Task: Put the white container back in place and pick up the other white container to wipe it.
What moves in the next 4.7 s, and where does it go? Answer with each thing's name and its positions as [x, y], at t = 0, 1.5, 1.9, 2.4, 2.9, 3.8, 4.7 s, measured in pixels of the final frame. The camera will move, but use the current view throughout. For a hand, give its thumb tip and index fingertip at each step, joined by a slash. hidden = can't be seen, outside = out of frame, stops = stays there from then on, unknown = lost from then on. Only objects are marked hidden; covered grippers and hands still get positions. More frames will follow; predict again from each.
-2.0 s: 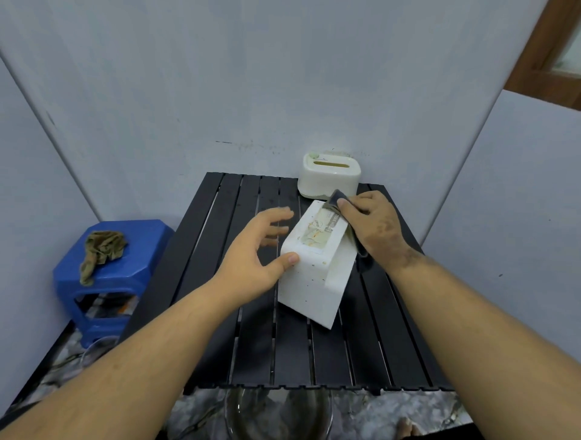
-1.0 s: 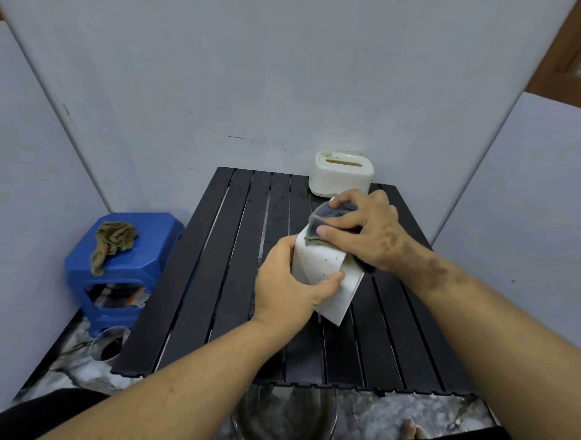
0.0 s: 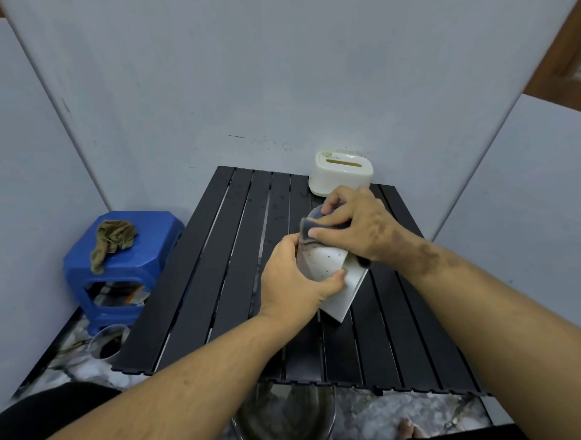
white plastic container with worn label: [330, 267] [333, 266] [335, 266] [343, 258] [345, 259] [353, 264] [347, 262]
blue-gray cloth: [320, 223] [326, 234] [346, 234] [368, 221] [362, 209] [399, 231] [370, 223]
left hand: [348, 272]/[316, 239] [352, 270]/[321, 240] [352, 273]/[322, 242] [351, 275]/[321, 242] [350, 274]/[321, 243] [353, 281]/[327, 245] [363, 279]/[331, 250]
right hand: [308, 230]/[311, 230] [303, 228]/[311, 230] [325, 236]/[327, 233] [355, 214]/[353, 212] [347, 195]/[348, 201] [398, 216]/[383, 226] [368, 237]/[359, 227]

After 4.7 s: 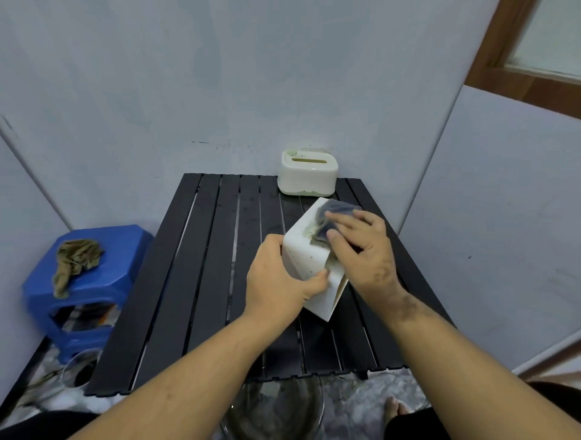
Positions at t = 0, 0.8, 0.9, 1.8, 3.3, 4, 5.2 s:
blue-gray cloth: [334, 218] [357, 232] [359, 233] [348, 267] [341, 264] [345, 266] [349, 261]
left hand: [330, 272]/[299, 248] [327, 271]/[297, 247] [328, 271]/[298, 247] [305, 268]/[288, 232] [315, 264]/[294, 236] [311, 259]/[290, 229] [306, 256]/[285, 226]
right hand: [333, 231]/[324, 222] [345, 245]/[340, 256] [342, 252]/[339, 255] [339, 247]/[337, 240] [328, 234]/[330, 237] [330, 243]/[337, 239] [336, 240]/[339, 233]

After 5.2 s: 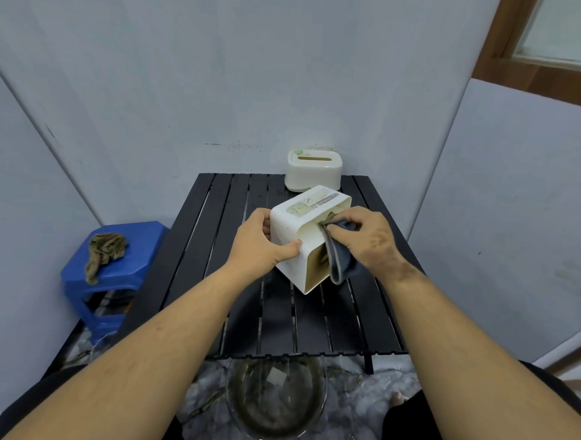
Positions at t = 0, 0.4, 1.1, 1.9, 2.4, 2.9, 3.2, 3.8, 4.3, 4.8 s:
white plastic container with worn label: [305, 236] [303, 236] [314, 251] [308, 230] [273, 236] [274, 236] [272, 238] [270, 239] [268, 237] [264, 243]
blue-gray cloth: [340, 249] [332, 257] [367, 273] [348, 221] [316, 204] [304, 205] [299, 207] [298, 221] [296, 217] [283, 223]
left hand: [299, 244]/[280, 217] [305, 245]/[282, 221] [275, 226]/[333, 230] [285, 243]/[306, 195] [277, 259]/[270, 209] [277, 253]/[252, 208] [278, 256]/[251, 216] [281, 261]/[252, 228] stops
right hand: [328, 230]/[331, 223] [324, 235]/[324, 227] [356, 249]/[357, 241] [331, 228]/[341, 205] [292, 235]/[282, 209] [301, 221]/[293, 199] [298, 221]/[291, 204] [286, 216]/[290, 214] [288, 214]/[291, 211] [276, 232]/[276, 217]

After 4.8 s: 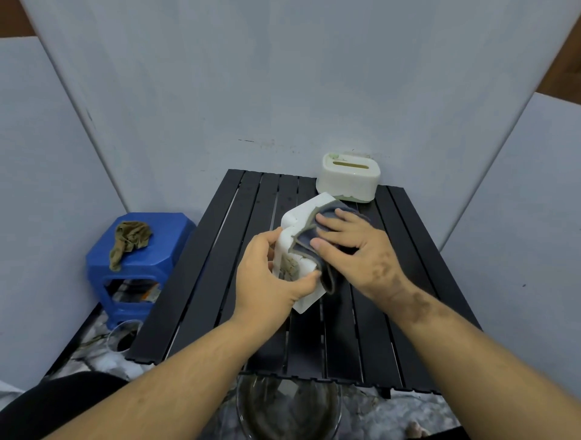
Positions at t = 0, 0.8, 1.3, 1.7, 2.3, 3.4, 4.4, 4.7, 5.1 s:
white plastic container with worn label: [303, 256] [309, 253] [308, 252] [311, 247] [306, 252] [312, 247] [311, 242] stops
blue-gray cloth: [324, 236] [316, 217] [319, 221] [334, 209] [325, 218] [327, 204] [324, 207] [316, 201] [341, 207]
right hand: [315, 244]/[316, 228] [314, 220]/[319, 223] [307, 220]/[318, 217] [316, 206]/[334, 211] [299, 218]/[313, 222] [309, 200]/[324, 204] [308, 207]/[311, 204] [297, 197]/[301, 199] [324, 207]/[328, 207]

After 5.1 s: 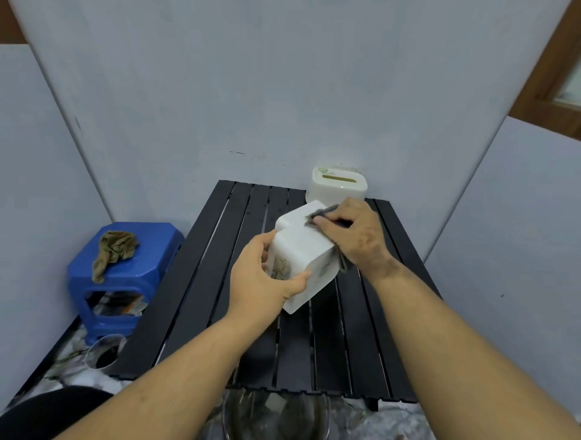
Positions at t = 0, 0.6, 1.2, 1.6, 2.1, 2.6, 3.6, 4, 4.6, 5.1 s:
blue-gray cloth: [331, 220] [326, 244] [334, 252] [336, 224] [314, 231] [328, 215] [311, 246] [338, 267] [369, 254] [365, 256]
left hand: [309, 276]/[285, 237] [309, 278]/[288, 239] [309, 276]/[288, 235] [309, 277]/[287, 236] [307, 277]/[286, 237] [306, 275]/[285, 235] [304, 275]/[285, 235] [304, 274]/[283, 234] [348, 241]/[312, 215] [339, 243]/[318, 207]
right hand: [315, 220]/[319, 220] [313, 243]/[319, 243] [313, 240]/[321, 241] [318, 209]/[325, 213] [288, 215]/[295, 220] [315, 205]/[321, 212] [282, 232]/[289, 232] [325, 249]/[326, 245] [372, 229]/[371, 230] [361, 231]/[359, 229]

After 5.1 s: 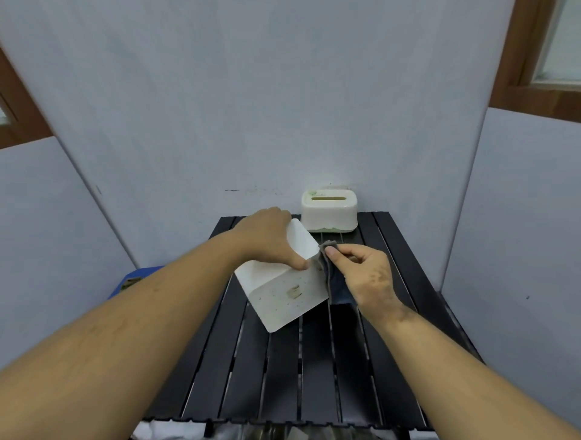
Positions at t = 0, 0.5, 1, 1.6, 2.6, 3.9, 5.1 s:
white plastic container with worn label: [283, 279] [253, 274] [264, 290] [263, 293] [265, 295] [256, 313] [259, 316]
blue-gray cloth: [336, 274] [284, 290] [290, 287] [313, 282] [302, 265] [278, 299] [279, 296]
left hand: [308, 265]/[288, 233] [254, 306]/[243, 229] [263, 329]/[234, 269] [271, 328]/[237, 276] [280, 337]/[243, 280] [284, 343]/[245, 281] [294, 340]/[251, 281]
right hand: [328, 250]/[326, 248] [277, 293]/[278, 269] [287, 289]/[286, 279] [302, 261]/[307, 259] [293, 253]/[298, 255] [255, 279]/[261, 280] [253, 271]/[259, 273]

